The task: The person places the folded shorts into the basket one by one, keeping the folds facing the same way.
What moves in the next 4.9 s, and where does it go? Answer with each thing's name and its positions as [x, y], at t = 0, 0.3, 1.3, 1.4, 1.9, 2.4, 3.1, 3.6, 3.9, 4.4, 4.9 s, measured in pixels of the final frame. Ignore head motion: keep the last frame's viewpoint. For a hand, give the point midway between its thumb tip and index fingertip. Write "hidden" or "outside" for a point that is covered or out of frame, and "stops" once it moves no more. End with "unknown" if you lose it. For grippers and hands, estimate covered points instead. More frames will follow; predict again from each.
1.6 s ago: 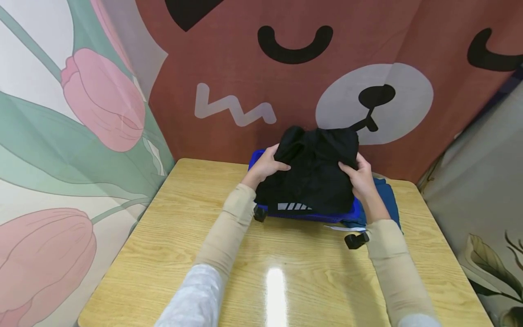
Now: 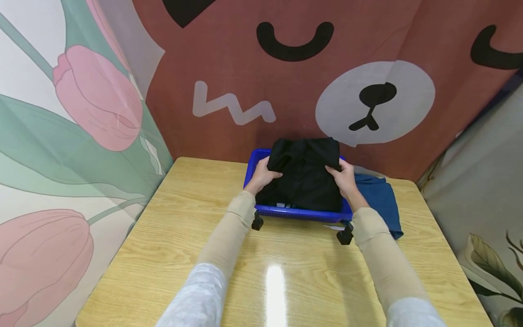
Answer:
black folded shorts: [302, 175] [302, 178] [299, 182] [299, 183] stops
left hand: [284, 166] [283, 171] [273, 174] [272, 175] [270, 175] [284, 174] [285, 185] [285, 187] unknown
right hand: [328, 161] [328, 166] [329, 169] [329, 170] [335, 176] [320, 179] [310, 190] [309, 192] [311, 192] [315, 190] [320, 191]

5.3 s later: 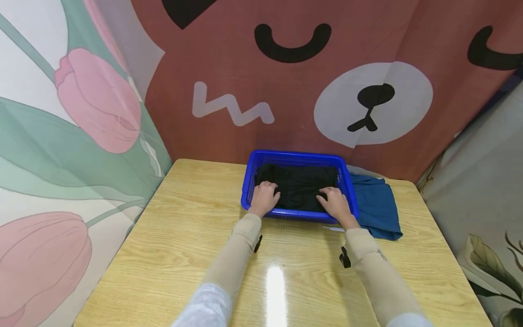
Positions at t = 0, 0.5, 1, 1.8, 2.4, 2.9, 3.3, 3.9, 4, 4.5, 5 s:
left hand: [281, 190] [281, 194] [280, 198] [286, 203] [294, 210] [300, 218] [303, 222] [307, 229] [308, 230] [311, 234] [317, 235]
right hand: [321, 193] [324, 196] [327, 200] [331, 205] [337, 213] [343, 220] [347, 224] [353, 230] [354, 231] [369, 234] [381, 231]

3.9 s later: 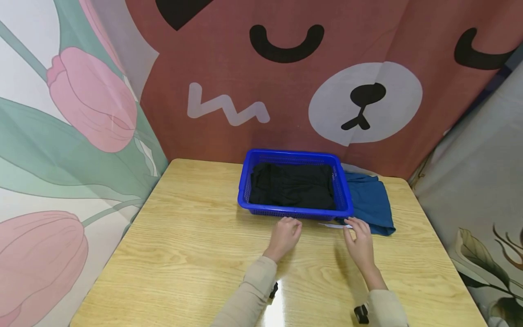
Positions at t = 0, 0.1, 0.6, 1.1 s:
left hand: [303, 225] [304, 226] [307, 230] [313, 231]
right hand: [348, 225] [349, 226] [363, 229] [375, 227]

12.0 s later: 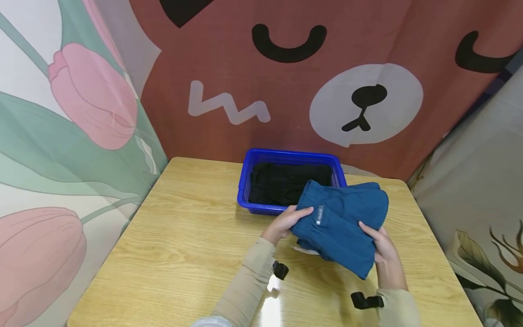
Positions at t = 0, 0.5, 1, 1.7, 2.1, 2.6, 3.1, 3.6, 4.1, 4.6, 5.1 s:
teal folded shorts: [341, 224] [330, 219] [320, 214] [312, 192] [309, 173] [307, 154] [304, 140] [302, 154] [300, 165] [297, 174] [294, 179]
left hand: [317, 211] [306, 207] [296, 201] [289, 182] [286, 163] [284, 143] [281, 132] [282, 149] [281, 164] [279, 172] [276, 177]

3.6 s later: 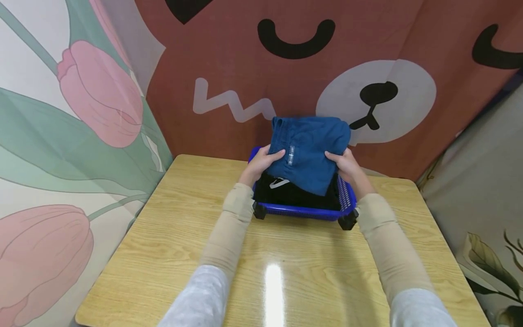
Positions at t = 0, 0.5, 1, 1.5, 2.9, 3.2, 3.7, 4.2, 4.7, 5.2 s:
teal folded shorts: [308, 153] [305, 165] [302, 173] [299, 178] [296, 182] stops
left hand: [287, 148] [286, 163] [284, 172] [281, 176] [274, 171] [285, 171] [292, 181] [291, 187] unknown
right hand: [329, 146] [326, 157] [324, 165] [324, 170] [321, 170] [303, 175] [298, 180] [301, 187] [302, 191] [303, 193]

